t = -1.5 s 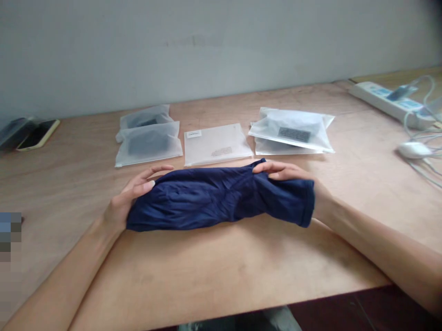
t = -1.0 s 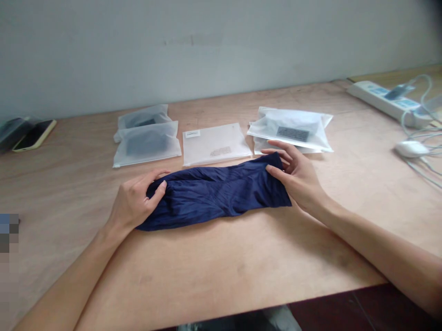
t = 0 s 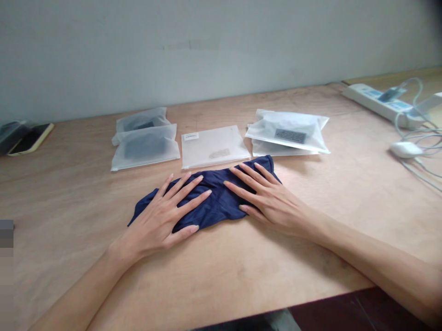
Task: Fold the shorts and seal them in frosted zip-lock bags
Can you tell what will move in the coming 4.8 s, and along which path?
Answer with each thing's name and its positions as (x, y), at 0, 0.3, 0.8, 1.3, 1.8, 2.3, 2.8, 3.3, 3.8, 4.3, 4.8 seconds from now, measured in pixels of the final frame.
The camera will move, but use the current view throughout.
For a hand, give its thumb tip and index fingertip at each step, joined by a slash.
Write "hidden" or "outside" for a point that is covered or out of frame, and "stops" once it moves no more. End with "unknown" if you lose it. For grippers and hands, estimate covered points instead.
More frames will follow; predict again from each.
navy blue shorts: (211, 196) (210, 197) (213, 194) (215, 193) (217, 193) (218, 194) (228, 193) (223, 198) (206, 205) (209, 203) (214, 200)
left hand: (197, 224)/(211, 194) (198, 224)/(209, 193) (190, 214)/(199, 184) unknown
right hand: (242, 205)/(227, 182) (243, 201)/(233, 176) (245, 197)/(234, 175) (259, 172)/(252, 166) (258, 170)/(260, 155) (267, 170)/(256, 156) (269, 174)/(261, 151) (241, 181)/(243, 150) (187, 208)/(177, 183) (219, 223)/(203, 201) (233, 212)/(215, 196)

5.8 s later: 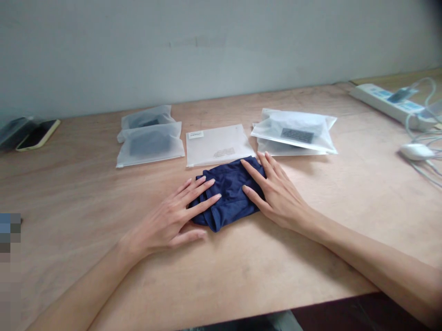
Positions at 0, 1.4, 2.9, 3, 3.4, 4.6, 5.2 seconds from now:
navy blue shorts: (227, 193) (236, 188) (221, 196) (228, 193) (231, 184) (223, 205) (223, 215)
frosted zip-lock bag: (219, 145) (219, 145) (219, 145) (219, 145) (219, 145) (215, 158) (216, 162)
left hand: (206, 232)/(221, 199) (205, 240)/(215, 205) (208, 228)/(218, 191) (208, 233)/(219, 193) (209, 232)/(222, 198) (196, 182)/(197, 177) (193, 185)/(201, 185)
right hand: (245, 187)/(244, 160) (252, 181)/(258, 156) (231, 244)/(221, 223) (234, 223)/(232, 210) (251, 198)/(233, 182) (244, 211)/(226, 203) (243, 223)/(224, 212)

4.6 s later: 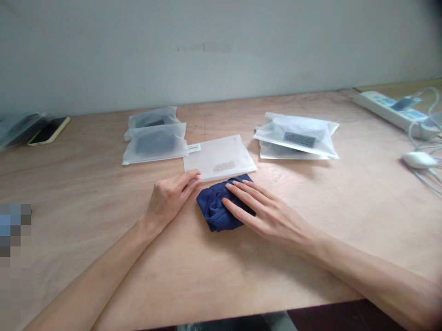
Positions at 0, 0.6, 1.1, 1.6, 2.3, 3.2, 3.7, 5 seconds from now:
navy blue shorts: (224, 204) (224, 214) (222, 222) (223, 220) (227, 215) (237, 206) (235, 205) (226, 179)
frosted zip-lock bag: (218, 158) (219, 162) (227, 169) (221, 166) (230, 170) (232, 177) stops
left hand: (198, 181)/(200, 176) (196, 184)/(203, 184) (207, 195)/(211, 194) (205, 200)/(214, 197) (207, 201)/(216, 200) (214, 210)/(214, 215) (214, 209)/(214, 216) (206, 203)/(208, 209)
right hand: (245, 211)/(227, 202) (244, 222)/(225, 211) (240, 234)/(220, 225) (241, 216)/(223, 204) (248, 204)/(226, 189) (258, 195)/(242, 179) (251, 201)/(233, 191) (240, 201)/(236, 191)

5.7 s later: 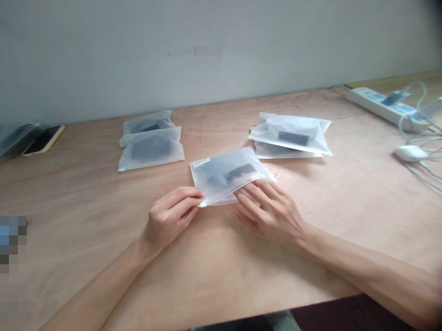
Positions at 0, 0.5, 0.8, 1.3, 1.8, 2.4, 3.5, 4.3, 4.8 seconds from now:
navy blue shorts: (228, 175) (228, 178) (229, 177) (223, 170) (215, 163) (209, 172) (143, 146) (144, 149) (144, 149)
frosted zip-lock bag: (229, 177) (231, 181) (231, 179) (225, 171) (216, 163) (210, 173) (141, 147) (143, 152) (143, 152)
left hand: (198, 201)/(204, 206) (212, 223)/(218, 230) (207, 213)/(212, 222) (193, 188)/(190, 194) (182, 180)/(178, 185) (193, 189)/(197, 171) (126, 161)/(129, 144) (205, 220)/(216, 188) (208, 224)/(219, 191)
right hand: (238, 207)/(234, 195) (234, 236)/(223, 233) (239, 217)/(231, 219) (249, 194)/(245, 199) (262, 181)/(261, 190) (251, 196)/(240, 193) (239, 214)/(221, 201) (234, 214)/(225, 187) (234, 215)/(226, 184)

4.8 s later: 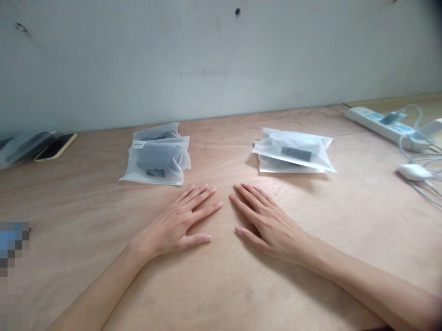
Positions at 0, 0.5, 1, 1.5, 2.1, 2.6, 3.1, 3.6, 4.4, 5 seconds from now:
frosted zip-lock bag: (294, 148) (294, 148) (292, 148) (251, 172) (226, 186) (220, 185) (217, 186) (214, 198) (204, 205) (211, 196)
navy blue shorts: (295, 146) (295, 146) (293, 146) (250, 169) (226, 185) (220, 184) (215, 184) (212, 197) (205, 201) (210, 193)
right hand: (238, 229)/(230, 196) (248, 204)/(241, 177) (265, 176)/(269, 159) (252, 204)/(239, 189) (251, 204)/(251, 199) (249, 205)/(257, 204) (250, 207)/(251, 208) (247, 215)/(255, 217) (237, 244)/(235, 248) (253, 212)/(253, 220)

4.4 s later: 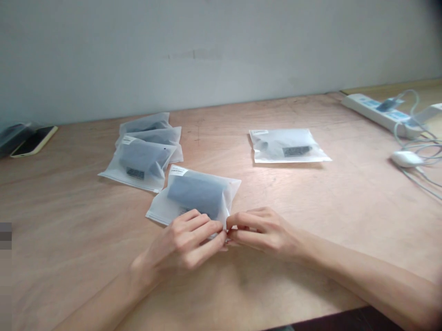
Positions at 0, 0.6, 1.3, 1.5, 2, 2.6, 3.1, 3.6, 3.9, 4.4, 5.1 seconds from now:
frosted zip-lock bag: (195, 199) (204, 188) (217, 171) (217, 171) (216, 173) (218, 172) (222, 181) (226, 182) (225, 184) (226, 188) (224, 167)
navy blue shorts: (196, 195) (202, 186) (217, 168) (217, 168) (216, 170) (218, 169) (222, 178) (226, 188) (226, 203) (227, 239) (221, 213)
left hand: (221, 239)/(225, 234) (200, 208)/(205, 209) (180, 193)/(182, 194) (180, 193)/(180, 194) (191, 199)/(188, 197) (192, 200)/(196, 203) (200, 211)/(204, 214) (205, 210)/(212, 187) (206, 218)/(211, 185) (205, 233)/(215, 190) (195, 206)/(207, 189)
right hand: (231, 237)/(229, 240) (248, 204)/(248, 212) (263, 185)/(260, 191) (265, 185)/(261, 190) (257, 188)/(255, 185) (234, 216)/(221, 197) (225, 229)/(222, 200) (236, 213)/(226, 204) (249, 217)/(234, 215) (249, 264)/(240, 262) (240, 223)/(221, 212)

